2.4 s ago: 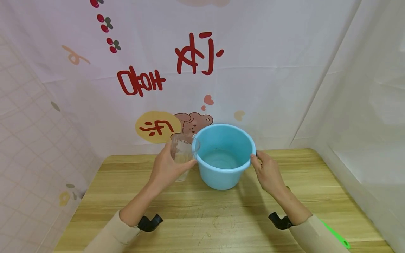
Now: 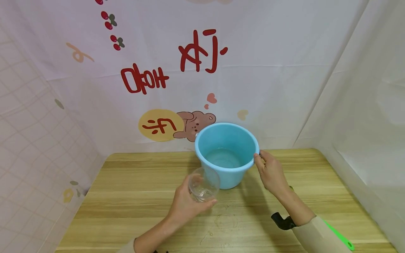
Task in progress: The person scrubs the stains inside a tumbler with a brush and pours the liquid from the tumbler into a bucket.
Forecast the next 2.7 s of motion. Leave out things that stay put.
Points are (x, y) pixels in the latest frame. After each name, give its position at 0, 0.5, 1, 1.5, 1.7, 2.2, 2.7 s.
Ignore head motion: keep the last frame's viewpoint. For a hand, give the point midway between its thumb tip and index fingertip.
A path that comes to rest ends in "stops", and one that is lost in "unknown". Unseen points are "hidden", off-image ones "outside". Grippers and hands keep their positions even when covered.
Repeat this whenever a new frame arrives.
clear plastic tumbler: (204, 186) (211, 191) (218, 198) (222, 203) (225, 205) (227, 209) (228, 210)
left hand: (209, 189) (215, 195) (222, 202) (225, 206) (227, 208) (230, 214) (231, 216)

